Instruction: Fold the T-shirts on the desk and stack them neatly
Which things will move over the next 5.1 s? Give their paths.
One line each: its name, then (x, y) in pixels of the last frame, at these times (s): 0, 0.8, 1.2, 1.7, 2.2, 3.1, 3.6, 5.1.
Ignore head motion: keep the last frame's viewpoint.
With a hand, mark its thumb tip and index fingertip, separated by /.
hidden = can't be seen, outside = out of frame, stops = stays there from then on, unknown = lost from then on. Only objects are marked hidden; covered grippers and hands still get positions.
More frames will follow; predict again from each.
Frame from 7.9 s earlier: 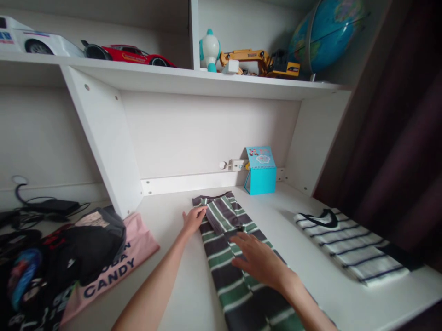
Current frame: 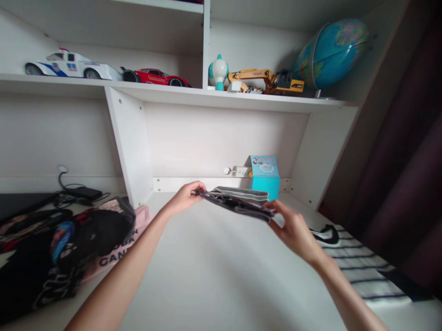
green and gray striped T-shirt: (237, 201) (248, 248) (245, 249) (259, 257) (363, 258) (341, 267) stops
black T-shirt with colorful round print: (86, 234) (86, 234) (86, 234) (86, 234) (86, 234) (86, 234) (97, 223) (236, 244)
left hand: (202, 199)/(206, 194) (221, 243)/(224, 238) (230, 245)/(223, 227) (228, 246)/(228, 238) (324, 249)/(318, 226) (175, 229)/(181, 227) (98, 201)/(98, 201) (239, 224)/(241, 211)
right hand: (267, 220)/(263, 211) (260, 267)/(252, 258) (256, 255)/(259, 239) (277, 248)/(274, 242) (387, 244)/(378, 231) unknown

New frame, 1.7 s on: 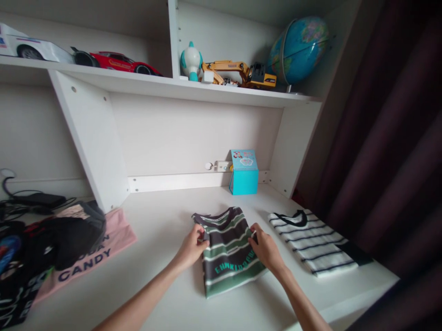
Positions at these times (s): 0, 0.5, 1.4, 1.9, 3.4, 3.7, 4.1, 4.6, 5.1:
green and gray striped T-shirt: (229, 249) (321, 237) (295, 249) stops
black T-shirt with colorful round print: (45, 245) (45, 245) (45, 245) (49, 235) (208, 239) (202, 260) (197, 263) (200, 271) (202, 283)
left hand: (207, 241)/(206, 234) (291, 233)/(287, 213) (149, 231)/(156, 228) (47, 209)/(48, 210) (212, 219)/(215, 206) (216, 230)/(214, 203) (201, 232)/(194, 227) (120, 258)/(143, 245) (105, 271)/(122, 259)
right hand: (253, 238)/(250, 232) (341, 222)/(334, 212) unknown

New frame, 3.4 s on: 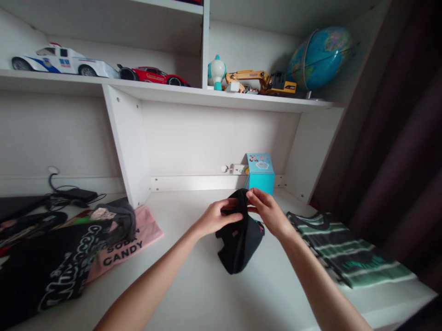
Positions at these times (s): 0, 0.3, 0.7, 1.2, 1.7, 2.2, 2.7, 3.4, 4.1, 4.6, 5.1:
black T-shirt with colorful round print: (240, 234) (238, 253) (228, 257) (233, 263) (232, 275) (225, 159) (228, 264) (220, 261) (243, 241) (258, 215) (210, 260)
left hand: (242, 217)/(242, 205) (249, 226)/(244, 202) (234, 227)/(225, 223) (170, 244)/(183, 235) (150, 257)/(162, 248) (167, 154)/(174, 147) (190, 244)/(199, 236) (247, 240)/(244, 230) (275, 291)/(274, 274) (204, 256)/(202, 233) (142, 293)/(145, 267)
right hand: (249, 192)/(249, 202) (251, 189)/(253, 198) (242, 247)/(240, 232) (288, 284)/(270, 276) unknown

